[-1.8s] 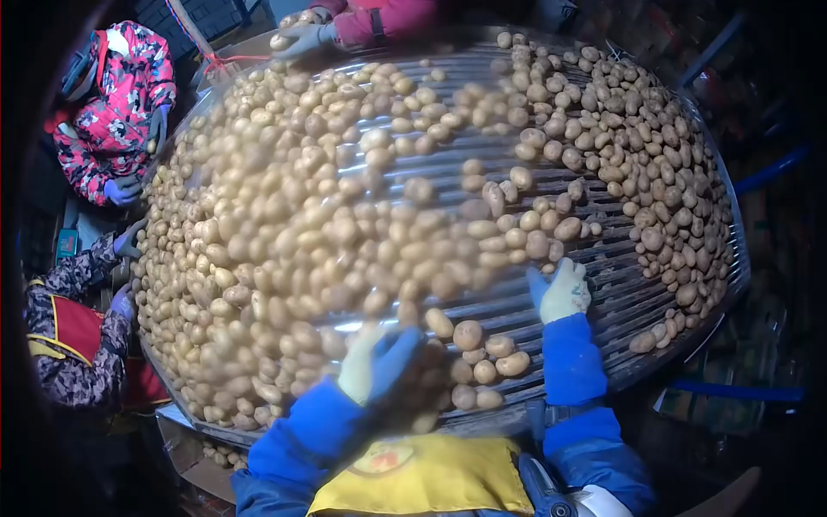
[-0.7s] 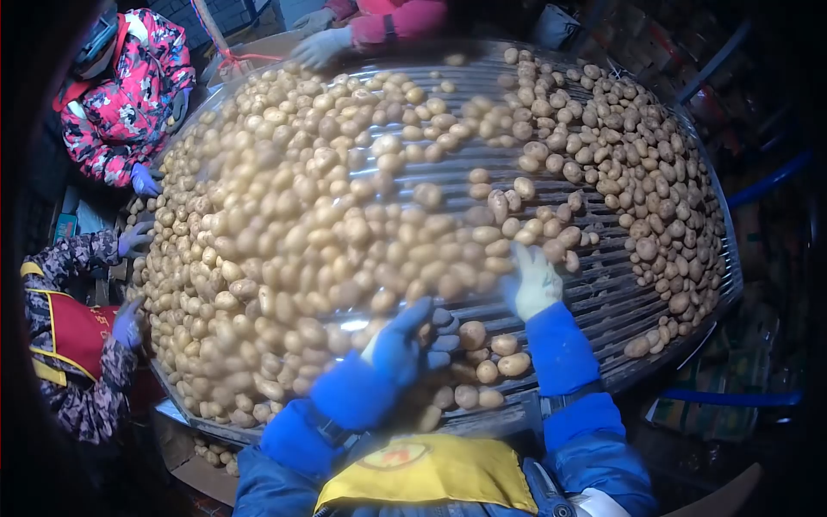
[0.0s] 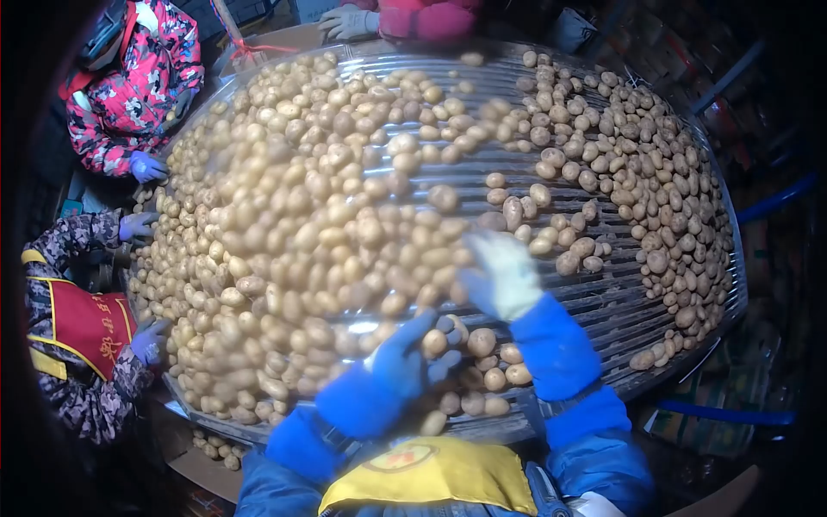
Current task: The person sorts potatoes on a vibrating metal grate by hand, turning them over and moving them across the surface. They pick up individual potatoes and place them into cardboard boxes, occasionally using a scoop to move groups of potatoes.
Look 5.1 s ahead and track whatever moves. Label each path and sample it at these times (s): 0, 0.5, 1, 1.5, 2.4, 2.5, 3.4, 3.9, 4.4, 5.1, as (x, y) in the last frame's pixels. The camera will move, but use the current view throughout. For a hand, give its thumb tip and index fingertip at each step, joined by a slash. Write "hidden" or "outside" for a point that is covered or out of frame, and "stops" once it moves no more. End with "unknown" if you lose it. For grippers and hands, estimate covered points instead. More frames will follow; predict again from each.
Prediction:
handful of small potatoes: (435, 343) (394, 375) (393, 374) (389, 371) (381, 377) (377, 374) (373, 372) (369, 379) (383, 377) (398, 364)
left hand: (422, 313)/(448, 319) (387, 351)/(411, 354) (391, 344)/(413, 354) (378, 344)/(396, 347) (380, 344)/(399, 346) (367, 343)/(391, 344) (361, 339)/(394, 344) (353, 346)/(390, 346) (369, 347)/(402, 346) (378, 324)/(416, 325)
right hand: (460, 273)/(464, 240) (487, 372)/(479, 350) (495, 283)/(503, 260) (518, 267)/(507, 260) (482, 260)/(484, 232) (461, 254)/(469, 216) (470, 244)/(473, 223) (476, 237)/(480, 220) (482, 230)/(488, 216) (455, 273)/(461, 242)

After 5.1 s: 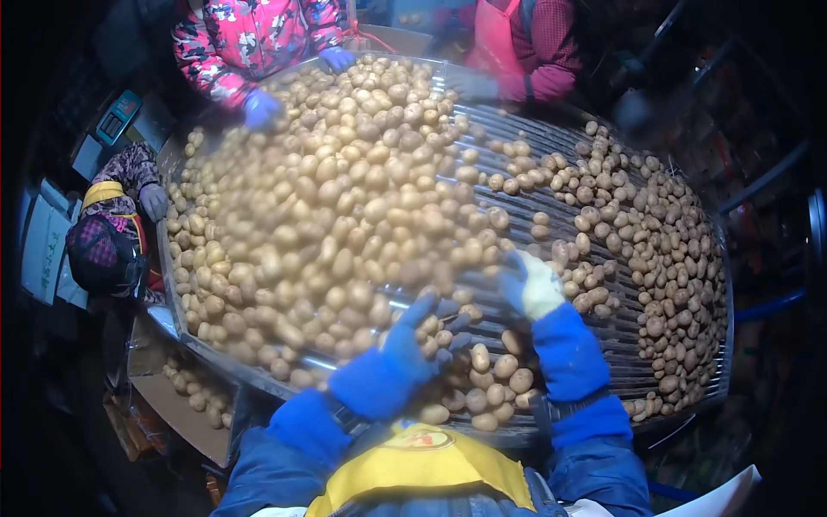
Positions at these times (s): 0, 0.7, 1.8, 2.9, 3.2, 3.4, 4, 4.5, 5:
handful of small potatoes: (432, 336) (426, 341) (347, 358) (330, 359) (331, 353) (320, 358) (180, 425) (101, 342) hidden
left hand: (429, 293)/(457, 307) (426, 304)/(455, 311) (339, 328)/(357, 325) (309, 323)/(348, 328) (302, 319)/(340, 315) (290, 326)/(324, 324) (165, 433)/(167, 413) (114, 391)/(122, 373) (195, 325)/(225, 330)
right hand: (499, 275)/(509, 254) (459, 305)/(463, 294) (491, 331)/(490, 308) (372, 325)/(378, 303) (369, 329)/(379, 300) (374, 320)/(380, 299) (289, 359)/(290, 346) (242, 346)/(251, 336) (241, 326)/(241, 304)

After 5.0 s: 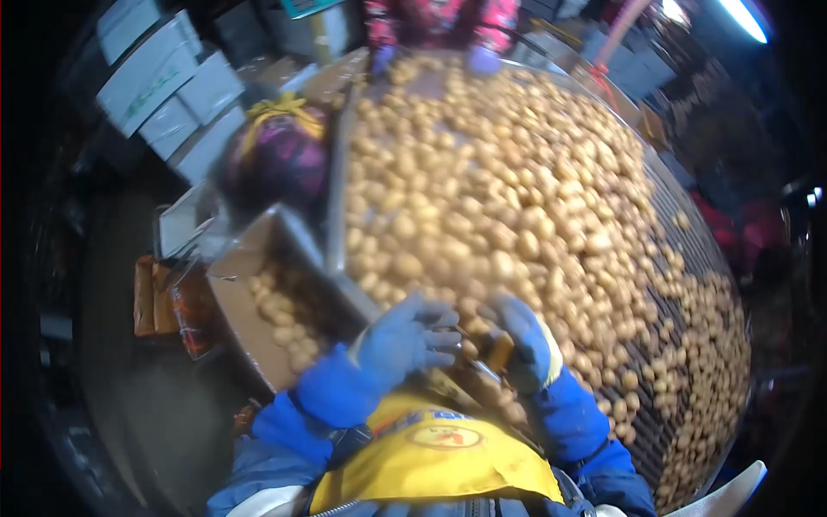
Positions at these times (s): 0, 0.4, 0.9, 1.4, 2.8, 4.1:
few yellow potatoes: hidden (519, 369) (523, 395) (533, 398) (562, 381) (541, 381)
left hand: (407, 289)/(443, 311) (530, 337)/(540, 354) (537, 363)/(540, 365) (552, 363)/(552, 367) (581, 362)/(577, 362) (561, 361)/(558, 355)
right hand: (499, 327)/(491, 299) (578, 400)/(594, 374) (612, 414)/(614, 402) (559, 404)/(568, 390) (607, 325)/(612, 315) (576, 362)/(573, 338)

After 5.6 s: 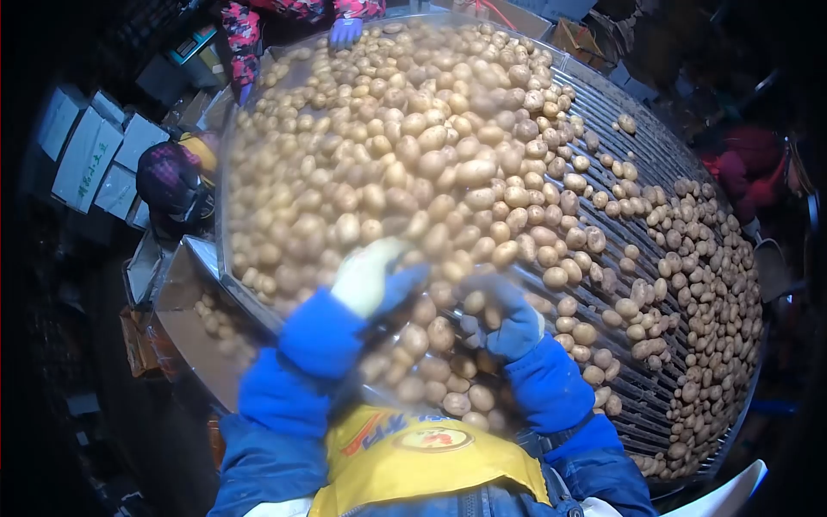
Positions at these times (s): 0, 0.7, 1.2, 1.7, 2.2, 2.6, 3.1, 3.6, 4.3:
few yellow potatoes: hidden (393, 350) (346, 362) (206, 413) hidden hidden hidden hidden hidden
handful of yellow potatoes: (482, 308) (485, 344) (463, 353) (318, 354) (223, 357) (220, 346) (158, 348) hidden hidden
left hand: (428, 273)/(414, 254) (364, 295)/(416, 288) (327, 314)/(377, 324) (173, 396)/(203, 381) (189, 392)/(175, 380) (192, 370)/(186, 353) (205, 438)/(208, 427) (205, 425)/(214, 416) (425, 385)/(427, 361)
right hand: (482, 289)/(462, 282) (514, 324)/(460, 310) (477, 337)/(446, 331) (321, 313)/(299, 336) (206, 323)/(209, 343) (214, 308)/(209, 328) (149, 316)/(148, 335) (151, 355)/(158, 362) (589, 337)/(609, 320)

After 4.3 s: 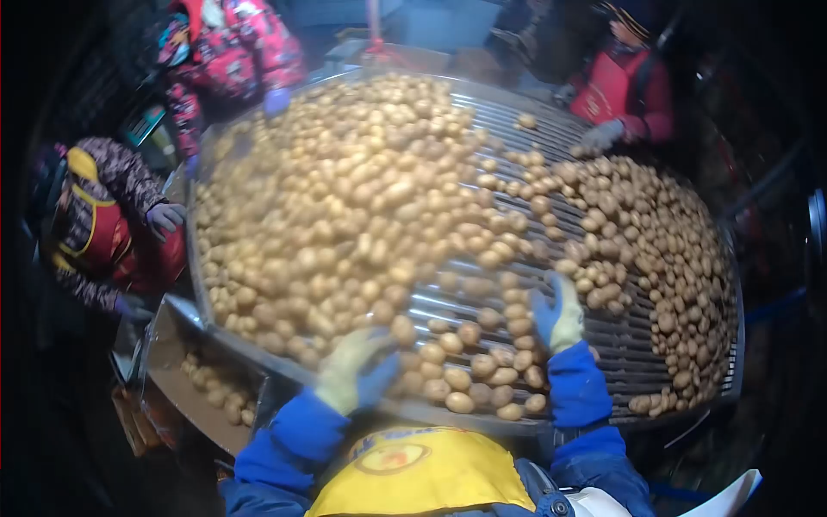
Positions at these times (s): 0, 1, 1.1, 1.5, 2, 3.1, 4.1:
few brownish potatoes: hidden hidden hidden (464, 299) (443, 311) (438, 306) (445, 311)
left hand: (395, 360)/(391, 338) (471, 276)/(470, 280) (478, 259)/(485, 266) (461, 256)/(482, 276) (433, 267)/(455, 285) (426, 269)/(454, 282) (439, 275)/(463, 288)
right hand: (532, 294)/(546, 277) (520, 259)/(527, 241) (508, 269)/(516, 251) (493, 214)/(503, 196) (486, 267)/(488, 254) (466, 235)/(469, 216) (478, 290)/(475, 273)

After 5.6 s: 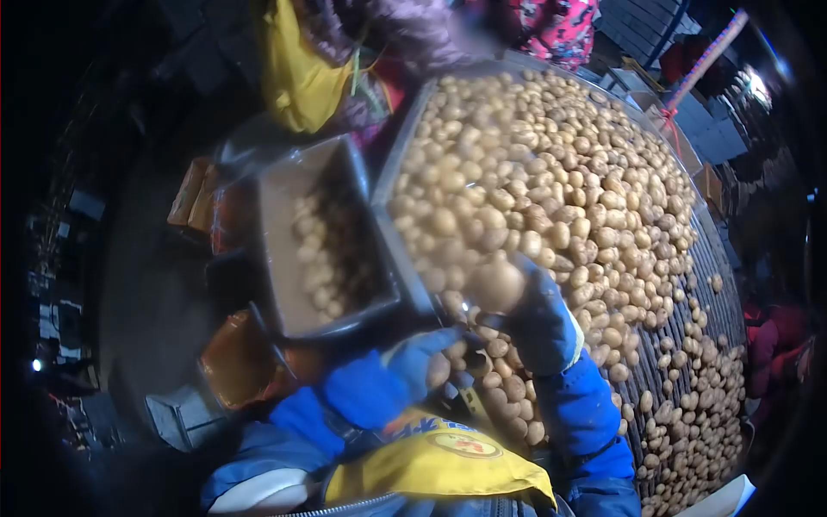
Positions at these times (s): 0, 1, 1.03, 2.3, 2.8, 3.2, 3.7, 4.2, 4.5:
few brownish potatoes: (439, 368) (339, 319) (332, 316) hidden hidden hidden hidden hidden hidden
left hand: (460, 321)/(485, 330) (323, 260)/(371, 275) (314, 260)/(361, 272) (269, 282)/(293, 281) (259, 289)/(283, 296) (363, 270)/(358, 308) (529, 434)/(561, 417) (555, 337)/(588, 319) (572, 338)/(593, 304)
right hand: (540, 281)/(513, 264) (373, 266)/(347, 281) (371, 270)/(346, 282) (347, 258)/(335, 274) (282, 219)/(288, 224) (459, 288)/(470, 261) (546, 472)/(588, 446) (546, 378)/(576, 346) (638, 418)/(656, 398)

